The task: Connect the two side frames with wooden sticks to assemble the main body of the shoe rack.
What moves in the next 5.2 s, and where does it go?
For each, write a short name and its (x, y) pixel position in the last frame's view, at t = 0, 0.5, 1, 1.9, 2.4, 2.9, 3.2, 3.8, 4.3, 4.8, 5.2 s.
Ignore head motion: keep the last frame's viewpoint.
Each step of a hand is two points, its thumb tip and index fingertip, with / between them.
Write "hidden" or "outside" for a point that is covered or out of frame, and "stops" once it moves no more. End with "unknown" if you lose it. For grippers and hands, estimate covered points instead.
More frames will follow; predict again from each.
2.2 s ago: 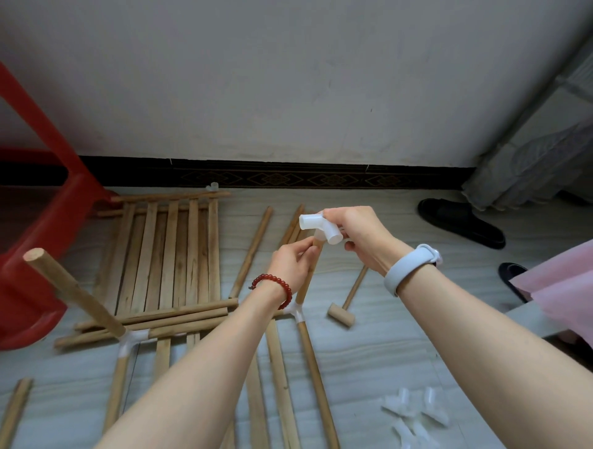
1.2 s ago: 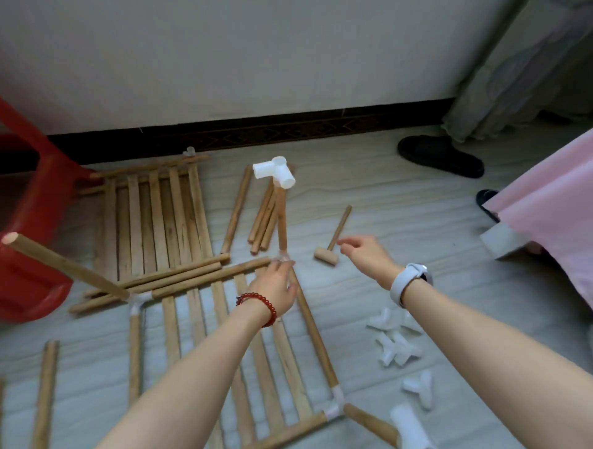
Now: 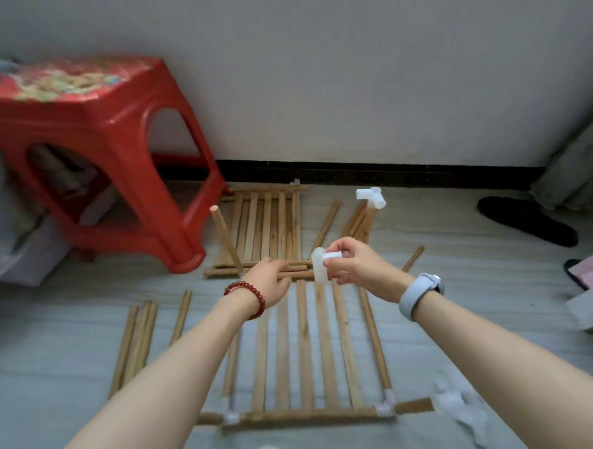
white plastic corner connector: (322, 263) (149, 383) (125, 417) (127, 437) (126, 444) outside hidden hidden hidden hidden hidden
white plastic corner connector: hidden hidden hidden hidden hidden hidden hidden (462, 370) (462, 370) (357, 233) (225, 188)
left hand: (288, 273)/(288, 263) (182, 399)/(181, 378) (173, 423)/(179, 413) (155, 397)/(170, 415) (152, 405)/(162, 413) (153, 413)/(159, 417) (194, 344)/(188, 321) (382, 325)/(382, 301) (378, 354)/(379, 335) (314, 243)/(314, 236) (199, 213)/(198, 198)
right hand: (322, 262)/(325, 254) (171, 372)/(162, 320) (151, 403)/(147, 351) (154, 422)/(167, 406) (156, 429)/(170, 421) (155, 436)/(171, 427) (226, 338)/(231, 329) (452, 354)/(441, 337) (433, 364)/(425, 352) (357, 241)/(360, 234) (238, 196)/(239, 191)

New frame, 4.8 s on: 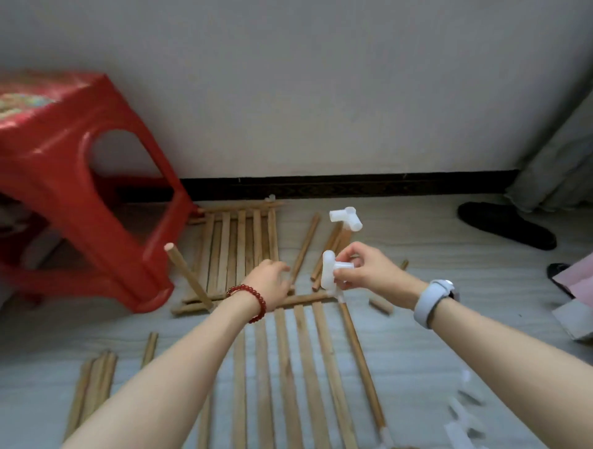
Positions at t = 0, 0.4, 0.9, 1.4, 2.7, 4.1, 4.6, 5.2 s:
white plastic corner connector: (333, 268) (173, 228) (139, 230) (147, 231) hidden hidden (157, 240) (157, 240)
left hand: (287, 274)/(288, 264) (149, 251)/(148, 233) (155, 260)/(167, 241) (165, 226)/(169, 227) (177, 207)/(176, 238) (188, 217)/(179, 233) (182, 268)/(135, 240) (229, 338)/(203, 311)
right hand: (333, 272)/(337, 264) (193, 230)/(194, 223) (159, 231)/(162, 228) (173, 250)/(173, 231) (323, 203)/(332, 216) (335, 198)/(344, 212) (292, 217)/(291, 212) (258, 284)/(262, 281)

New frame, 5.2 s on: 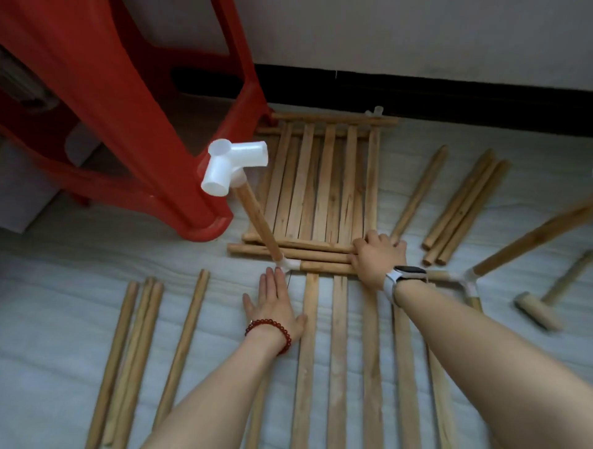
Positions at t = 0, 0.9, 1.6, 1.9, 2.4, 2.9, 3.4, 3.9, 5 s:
slatted wooden shelf panel: (323, 181) (336, 177) outside hidden hidden hidden hidden hidden outside
left hand: (303, 309)/(274, 266) (296, 310)/(276, 267) (377, 234)/(360, 209) unknown
right hand: (352, 248)/(356, 242) (357, 240)/(363, 225) outside/(565, 21) unknown

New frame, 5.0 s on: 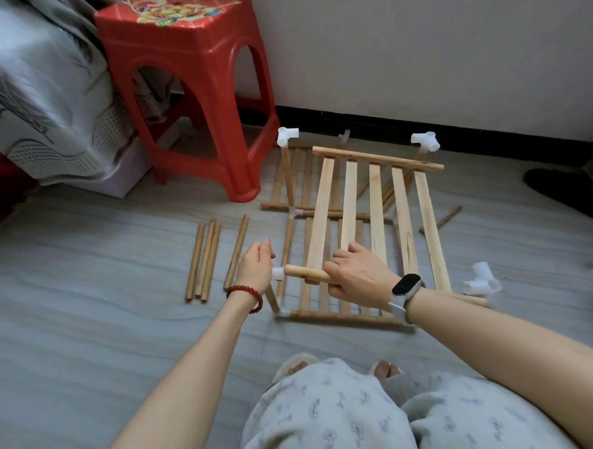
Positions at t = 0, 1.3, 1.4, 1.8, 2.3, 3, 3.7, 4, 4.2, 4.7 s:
white plastic corner connector: (276, 273) (285, 271) (287, 272) (289, 274) (277, 264) stops
slatted wooden shelf panel: (376, 220) (354, 222) (351, 235) (353, 254) (364, 265) (364, 260) (363, 257) (359, 261) (354, 260) (379, 265)
slatted wooden rack base with upright posts: (343, 268) (343, 268) (343, 268) (343, 268) (343, 268) (343, 268) (343, 268) (343, 268) (340, 261) (356, 261)
left hand: (264, 236)/(273, 256) (286, 254)/(288, 256) (285, 256)/(287, 257) (289, 256)/(287, 258) (338, 236)/(338, 241) (453, 291)/(436, 290) (450, 292)/(434, 292) (357, 250)/(350, 244) (313, 255)/(306, 263) (342, 252)/(336, 256)
right hand: (324, 278)/(331, 274) (317, 279)/(324, 271) (316, 278)/(325, 274) (316, 286)/(326, 270) (415, 240)/(405, 233) (470, 249)/(458, 249) (461, 252)/(447, 254) (396, 249)/(394, 252) (351, 286)/(347, 272) (390, 261)/(382, 260)

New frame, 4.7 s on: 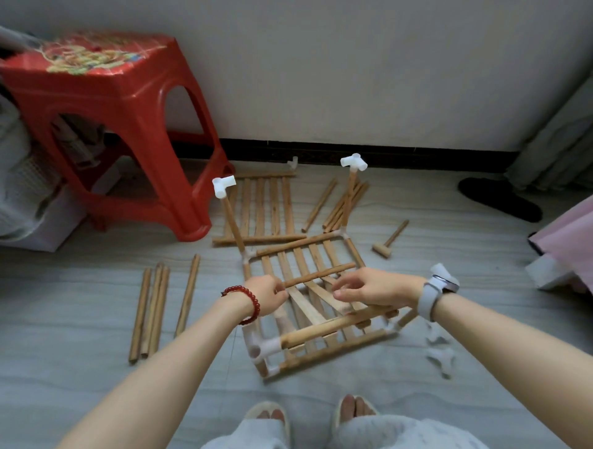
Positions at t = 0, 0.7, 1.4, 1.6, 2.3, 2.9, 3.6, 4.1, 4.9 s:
white plastic corner connector: (354, 162) (354, 162) (354, 162) (354, 162) (354, 162) (354, 162) (364, 170) (373, 174) (370, 176)
white plastic corner connector: (222, 185) (222, 185) (222, 185) (222, 185) (237, 186) (239, 187) (233, 186) stops
slatted wooden shelf panel: (322, 298) (335, 314) (324, 258) (320, 248) (335, 239) (330, 243) (318, 232) (314, 238) (314, 241)
left hand: (286, 288)/(283, 292) (260, 288)/(268, 288) (232, 228)/(244, 217) (242, 215)/(252, 212) (229, 184)/(239, 184) (233, 185)/(241, 185) (320, 169)/(320, 163) (356, 171)/(351, 172) (349, 173)/(347, 171)
right hand: (331, 294)/(327, 291) (315, 277)/(309, 280) (276, 210)/(276, 205) (276, 203)/(279, 203) (290, 178)/(293, 179) (285, 181)/(288, 183) (363, 156)/(355, 166) (376, 167)/(369, 174) (377, 161)/(370, 165)

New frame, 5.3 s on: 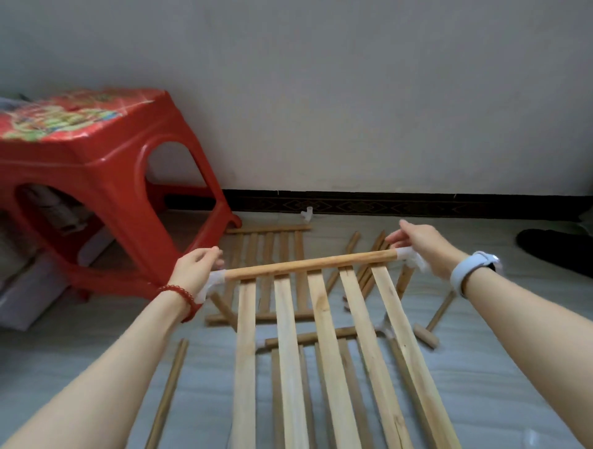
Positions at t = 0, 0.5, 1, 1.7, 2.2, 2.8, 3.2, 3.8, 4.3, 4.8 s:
white plastic corner connector: (410, 256) (396, 256) (341, 253) stops
white plastic corner connector: (213, 280) (228, 270) (149, 259) stops
slatted wooden shelf panel: (329, 352) (328, 342) (227, 355) stops
round wooden stick: (368, 273) (368, 273) (368, 273) (368, 273) (368, 273) (372, 265) (370, 276) (337, 215) (184, 374) outside
round wooden stick: (373, 278) (373, 278) (373, 278) (373, 278) (373, 278) (380, 263) (377, 274) (382, 216) (233, 321) outside
left hand: (217, 247)/(225, 252) (231, 245)/(242, 256) (240, 289)/(216, 250) (214, 318)/(213, 287) (331, 246)/(324, 227) (329, 244)/(323, 232) (330, 245)/(322, 235) (259, 302)/(258, 279) (246, 416)/(231, 357) outside/(332, 376)
right hand: (399, 221)/(386, 240) (389, 227)/(379, 249) (412, 275)/(431, 247) (296, 322)/(310, 288) (390, 293)/(383, 283) (356, 305)/(372, 300) (379, 320)/(387, 313) (381, 288)/(387, 301) (317, 331)/(316, 339) (416, 321)/(414, 319)

